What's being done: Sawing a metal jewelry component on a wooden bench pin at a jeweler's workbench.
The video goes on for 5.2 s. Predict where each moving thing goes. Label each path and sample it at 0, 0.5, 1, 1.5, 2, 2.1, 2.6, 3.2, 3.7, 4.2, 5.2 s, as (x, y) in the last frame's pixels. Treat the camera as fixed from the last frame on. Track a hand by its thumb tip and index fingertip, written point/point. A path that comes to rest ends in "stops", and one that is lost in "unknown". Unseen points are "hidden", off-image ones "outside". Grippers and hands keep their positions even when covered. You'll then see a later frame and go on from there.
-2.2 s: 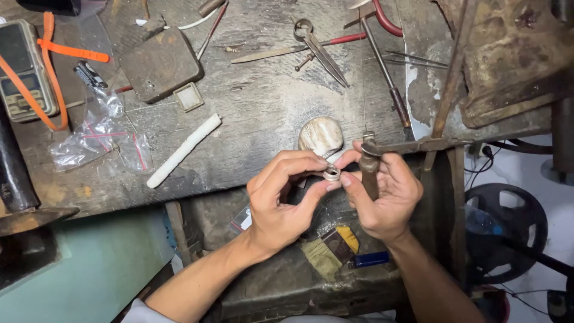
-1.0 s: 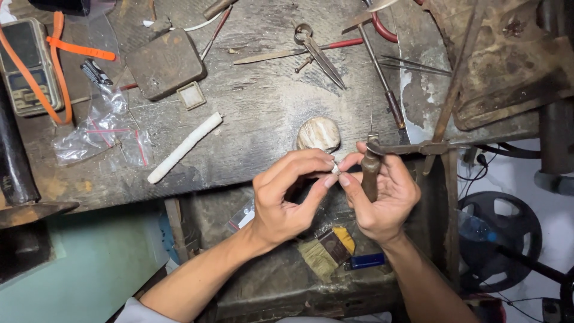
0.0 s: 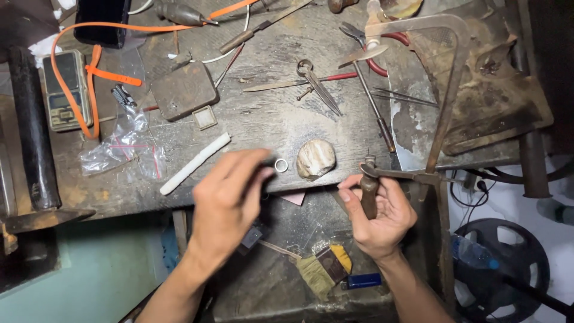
silver ring: (281, 165) (281, 165) (281, 165) (281, 165) (303, 166) (302, 162) (304, 164) (303, 166) (303, 169) stops
jeweler's frame saw: (423, 135) (299, 172) (276, 189) (356, 162) (350, 198) (351, 195) (338, 198) (336, 206) (335, 200) (328, 195) (330, 200)
white wax stick: (196, 163) (234, 177) (215, 189) (171, 161) stops
left hand: (272, 168)/(271, 151) (232, 179)/(235, 167) (210, 180)/(224, 192) (277, 188)/(279, 158) (300, 170)/(303, 161) (300, 171)/(299, 162) (302, 172)/(300, 166) (295, 170)/(299, 170) (296, 172)/(298, 170) (294, 172)/(294, 174) (295, 173)/(293, 176)
right hand: (345, 189)/(366, 166) (319, 220)/(323, 197) (299, 225)/(311, 206) (343, 230)/(364, 195) (340, 267)/(353, 242) (345, 259)/(346, 250) (350, 256)/(344, 243) (350, 273)/(343, 263) (355, 255)/(347, 246) (350, 240)/(343, 233) (353, 249)/(348, 240)

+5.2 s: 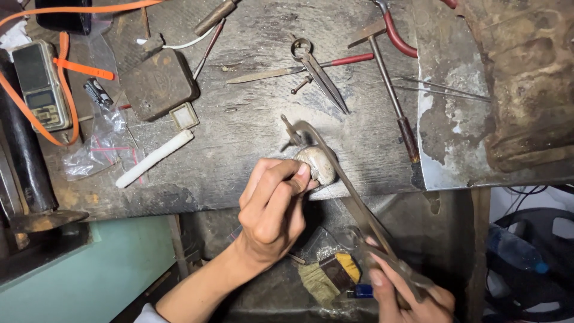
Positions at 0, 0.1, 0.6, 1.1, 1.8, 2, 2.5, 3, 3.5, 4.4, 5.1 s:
silver ring: (310, 178) (309, 177) (308, 177) (308, 174) (293, 182) (294, 182) stops
jeweler's frame saw: (355, 199) (357, 200) (353, 196) (388, 195) (341, 204) (350, 193) (354, 191) (347, 198) (343, 198) (330, 211) (328, 214)
left hand: (304, 177)/(303, 179) (306, 176)/(303, 178) (304, 174)/(300, 181) (306, 174)/(296, 180) (291, 186)/(289, 181) (286, 186)/(291, 185) (288, 185)/(289, 192) (291, 185)/(289, 191) (291, 185)/(288, 188) (292, 189)/(293, 184) (288, 186)/(291, 193)
right hand: (378, 263)/(373, 252) (384, 266)/(375, 253) (375, 260)/(370, 249) (385, 271)/(386, 250) (336, 273)/(346, 247) (343, 263)/(343, 250) (340, 263)/(343, 245) (336, 275)/(337, 255) (334, 270)/(337, 256) (333, 276)/(334, 259) (331, 281)/(332, 265)

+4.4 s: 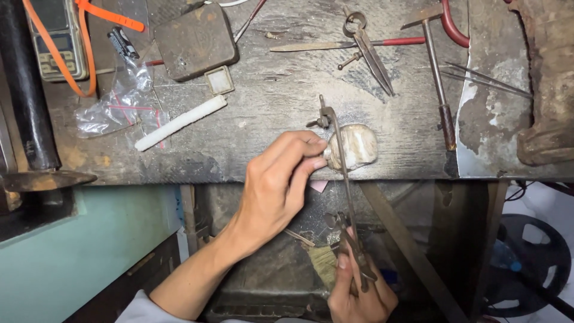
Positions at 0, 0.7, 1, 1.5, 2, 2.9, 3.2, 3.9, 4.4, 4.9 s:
silver ring: (326, 153) (325, 156) (324, 156) (325, 156) (324, 156) (325, 157) (326, 156) (327, 157) (332, 168) (348, 191)
jeweler's frame saw: (346, 188) (345, 191) (341, 185) (342, 172) (343, 191) (342, 178) (341, 176) (346, 195) (447, 174) (447, 129)
left hand: (320, 158)/(321, 154) (315, 156)/(317, 163) (316, 156)/(315, 165) (319, 156)/(315, 165) (318, 155)/(311, 168) (321, 156)/(311, 166) (321, 156)/(313, 165) (321, 157)/(314, 167) (329, 172)/(337, 152) (358, 203)/(347, 199)
right hand: (346, 253)/(347, 237) (345, 258)/(347, 242) (343, 254)/(343, 239) (337, 239)/(345, 223) (342, 254)/(344, 240) (338, 248)/(344, 230) (341, 243)/(346, 225) (344, 252)/(347, 236) (372, 241)/(388, 227) (368, 195)/(383, 169)

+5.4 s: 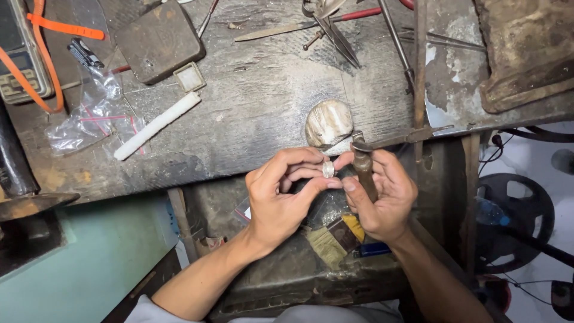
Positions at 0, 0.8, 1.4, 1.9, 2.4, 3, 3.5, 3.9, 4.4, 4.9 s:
silver ring: (328, 169) (325, 161) (299, 126) (303, 126) (302, 127) stops
jeweler's frame saw: (404, 100) (418, 99) (343, 157) (353, 139) (351, 139) (340, 154) (331, 139) (333, 158) (332, 144) (333, 157)
left hand: (332, 176)/(317, 160) (324, 160)/(321, 154) (300, 132)/(297, 118) (297, 129)/(298, 130) (291, 128)/(295, 135) (291, 128)/(291, 138) stops
right hand: (350, 175)/(357, 147) (370, 180)/(378, 145) (347, 221)/(340, 200) (336, 212)/(337, 192) (333, 212)/(335, 192) (330, 220)/(334, 205) (327, 209)/(331, 190) (331, 222)/(335, 207) (332, 211)/(335, 195) (332, 219)/(335, 201)

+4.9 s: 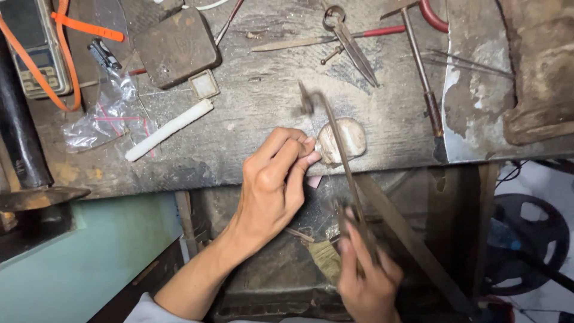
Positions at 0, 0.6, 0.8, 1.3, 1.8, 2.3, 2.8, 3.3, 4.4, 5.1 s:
jeweler's frame saw: (348, 174) (353, 183) (354, 177) (345, 163) (354, 178) (344, 157) (354, 183) (338, 160) (337, 180) (412, 159)
left hand: (312, 149)/(308, 160) (312, 152)/(310, 152) (308, 152)/(308, 159) (311, 151)/(308, 160) (311, 151)/(306, 162) (312, 150)/(305, 160) (311, 151)/(306, 161) (311, 150)/(306, 162) (313, 152)/(307, 162) (318, 154)/(319, 126)
right hand: (342, 238)/(347, 220) (350, 243)/(353, 232) (348, 240)/(352, 226) (343, 230)/(345, 213) (350, 242)/(354, 229) (339, 226)/(345, 205) (347, 244)/(353, 227) (340, 226)/(345, 206) (348, 243)/(354, 230) (388, 228)/(416, 195)

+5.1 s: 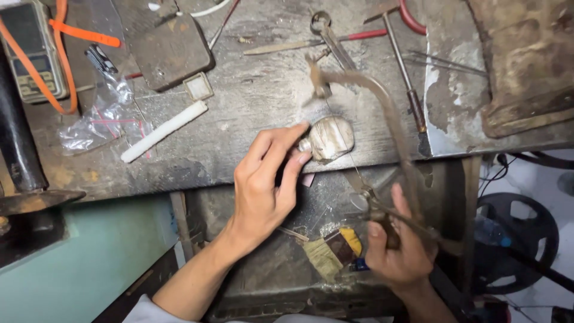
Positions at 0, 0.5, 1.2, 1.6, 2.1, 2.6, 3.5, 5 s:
silver ring: (305, 145) (308, 150) (302, 146) (302, 148) (299, 149) (301, 145) (298, 134) (315, 129)
jeweler's frame saw: (393, 157) (430, 158) (430, 156) (426, 154) (432, 153) (425, 152) (392, 164) (436, 154)
white wax stick: (163, 131) (163, 131) (163, 131) (163, 131) (163, 131) (163, 131) (225, 162) (136, 144)
left hand: (304, 151)/(303, 125) (308, 155)/(302, 144) (311, 155)/(299, 150) (314, 156)/(298, 154) (312, 157)/(300, 140) (306, 149)/(304, 133) (222, 165)/(225, 149) (307, 123)/(319, 119)
right hand: (374, 223)/(398, 191) (386, 210)/(398, 187) (385, 211)/(397, 190) (385, 207)/(399, 187) (389, 207)/(403, 187) (386, 207)/(399, 188) (369, 215)/(385, 197) (389, 216)/(403, 195)

